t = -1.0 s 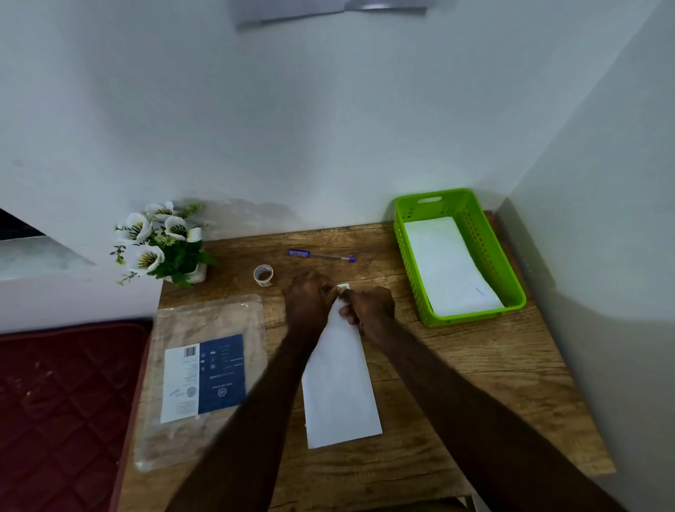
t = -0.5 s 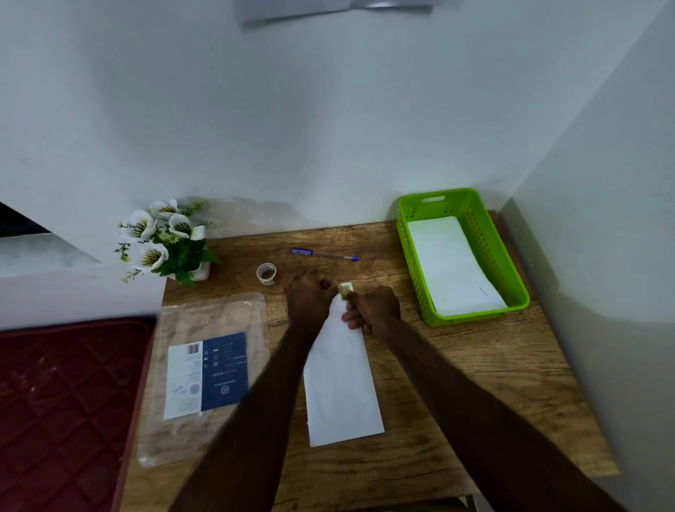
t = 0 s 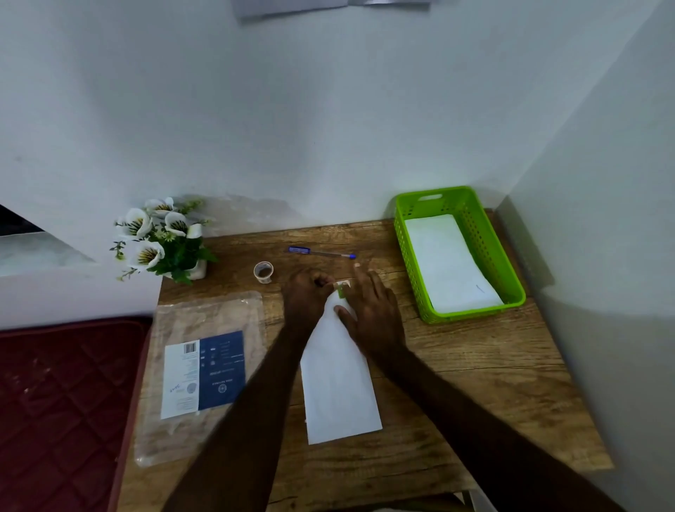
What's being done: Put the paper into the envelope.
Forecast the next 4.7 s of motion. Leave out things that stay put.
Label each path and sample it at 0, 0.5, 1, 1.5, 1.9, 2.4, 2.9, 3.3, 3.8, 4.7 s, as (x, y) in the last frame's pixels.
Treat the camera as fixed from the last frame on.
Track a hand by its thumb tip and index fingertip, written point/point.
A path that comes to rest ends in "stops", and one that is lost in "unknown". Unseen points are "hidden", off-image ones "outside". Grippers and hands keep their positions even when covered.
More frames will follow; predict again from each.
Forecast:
left hand: (334, 286)/(335, 288) (332, 285)/(333, 284) (330, 282)/(330, 284) (332, 283)/(331, 285) (328, 283)/(329, 285) (328, 284)/(328, 284) (330, 284)/(330, 285) (328, 286)/(330, 285) (327, 288)/(329, 286) (312, 293)/(298, 294)
right hand: (342, 304)/(348, 284) (337, 313)/(342, 285) (332, 313)/(344, 285) (333, 312)/(344, 285) (338, 312)/(351, 286) (335, 312)/(347, 285) (339, 307)/(346, 282) (338, 312)/(347, 284) stops

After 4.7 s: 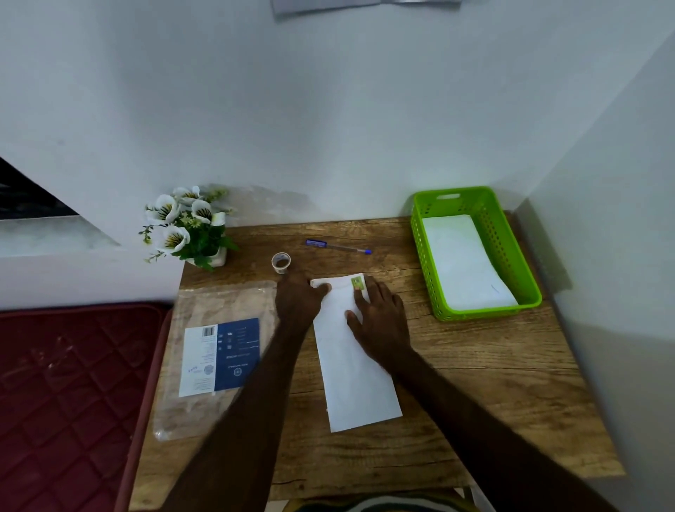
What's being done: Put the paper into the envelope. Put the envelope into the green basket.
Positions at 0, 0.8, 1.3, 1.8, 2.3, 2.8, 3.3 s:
long white envelope: (351, 349) (340, 336) (341, 336) (345, 333) (375, 307) (515, 175) (481, 263)
small green stamp: (358, 283) (358, 268) (359, 269) (359, 262) (363, 231) hidden hidden
left hand: (327, 285)/(313, 285) (316, 264)/(319, 266) (314, 264)/(322, 268) (313, 264)/(321, 266) (308, 259)/(322, 261) (312, 276)/(326, 279) (312, 278)/(327, 280)
right hand: (349, 307)/(359, 289) (354, 275)/(351, 272) (363, 277)/(352, 274) (366, 372)/(362, 360) (405, 331)/(404, 324) (539, 260)/(542, 223) (460, 303)/(463, 280)

